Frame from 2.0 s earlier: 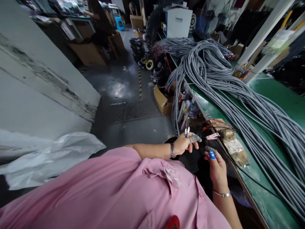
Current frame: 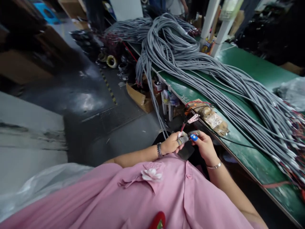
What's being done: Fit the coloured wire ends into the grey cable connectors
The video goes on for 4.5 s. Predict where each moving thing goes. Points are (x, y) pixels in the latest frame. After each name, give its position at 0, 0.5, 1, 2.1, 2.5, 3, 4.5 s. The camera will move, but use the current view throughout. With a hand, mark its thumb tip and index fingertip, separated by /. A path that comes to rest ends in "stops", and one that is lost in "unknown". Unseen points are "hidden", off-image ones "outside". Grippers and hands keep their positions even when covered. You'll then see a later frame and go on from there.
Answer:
grey cables with coloured wire ends: (182, 134) (181, 133) (180, 131) (179, 130) (181, 131) (182, 132) (183, 125)
left hand: (188, 139)/(186, 144) (188, 138)/(184, 142) (185, 133)/(183, 138) (186, 132)/(182, 137) (186, 134)/(183, 138) (187, 136)/(184, 140) (185, 128)/(186, 131)
right hand: (192, 137)/(191, 137) (187, 132)/(187, 132) (186, 130)/(186, 131) (187, 129)/(188, 130) (191, 129)/(190, 128) (189, 130)/(191, 127) (202, 116)/(193, 119)

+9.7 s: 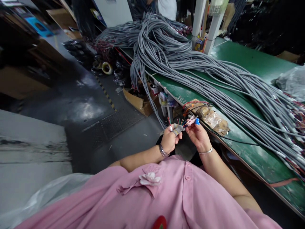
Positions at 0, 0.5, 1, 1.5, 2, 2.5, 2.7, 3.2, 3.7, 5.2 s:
left hand: (182, 127)/(182, 129) (182, 129)/(181, 132) (182, 133)/(180, 137) (184, 134)/(182, 139) (181, 131)/(180, 138) (182, 131)/(180, 137) (181, 130)/(180, 134) (180, 129)/(180, 132) (187, 130)/(185, 135) (184, 130)/(182, 134)
right hand: (195, 120)/(193, 120) (199, 120)/(193, 122) (186, 131)/(186, 131) (184, 131)/(185, 132) (185, 133)/(186, 133) (185, 132)/(186, 132) (185, 132)/(186, 133) (196, 124)/(190, 127) (199, 116)/(192, 121) (198, 117)/(191, 122)

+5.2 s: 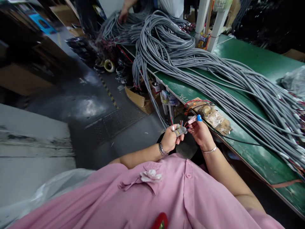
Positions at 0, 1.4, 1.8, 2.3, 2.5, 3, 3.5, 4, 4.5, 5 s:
grey cables with coloured wire ends: (178, 128) (182, 134) (183, 136) (179, 131) (179, 132) (177, 129) (181, 126) (180, 128) (181, 126) (180, 126)
left hand: (185, 128)/(183, 133) (188, 136)/(186, 140) (191, 138)/(188, 143) (186, 132)/(185, 136) (187, 133)/(185, 137) (184, 130)/(183, 134) (187, 128)/(187, 132) (186, 131)/(186, 135) (186, 127)/(187, 131) (185, 127)/(186, 130)
right hand: (200, 116)/(193, 120) (190, 130)/(187, 132) (188, 132)/(188, 135) (190, 129)/(188, 131) (187, 130)/(187, 131) (200, 123)/(193, 127) (199, 117)/(193, 120) (203, 118)/(193, 121) (200, 117)/(193, 121) (200, 116)/(193, 120)

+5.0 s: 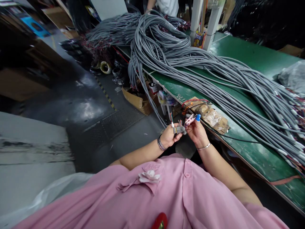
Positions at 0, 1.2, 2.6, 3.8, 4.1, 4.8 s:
grey cables with coloured wire ends: (178, 126) (178, 126) (176, 129) (172, 128) (168, 126) (177, 146)
left hand: (183, 128)/(183, 131) (183, 126)/(183, 130) (182, 129)/(182, 132) (179, 129)/(177, 132) (175, 127)/(177, 131) (189, 143)/(192, 146)
right hand: (197, 115)/(190, 119) (197, 115)/(191, 118) (200, 117)/(191, 121) (201, 121)/(193, 124) (203, 130)/(197, 131) (214, 157)/(210, 152)

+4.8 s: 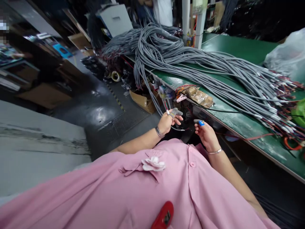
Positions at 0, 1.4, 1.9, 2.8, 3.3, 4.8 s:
grey cables with coloured wire ends: (168, 113) (171, 112) (172, 108) (172, 107) (170, 105) (171, 108)
left hand: (176, 108)/(181, 114) (179, 122)/(179, 122) (175, 111)/(174, 114) (175, 108)/(174, 112) (173, 106)/(172, 110) (175, 110)/(174, 113)
right hand: (200, 123)/(197, 121) (170, 111)/(171, 110) (176, 107)/(176, 110) (175, 106)/(176, 108) stops

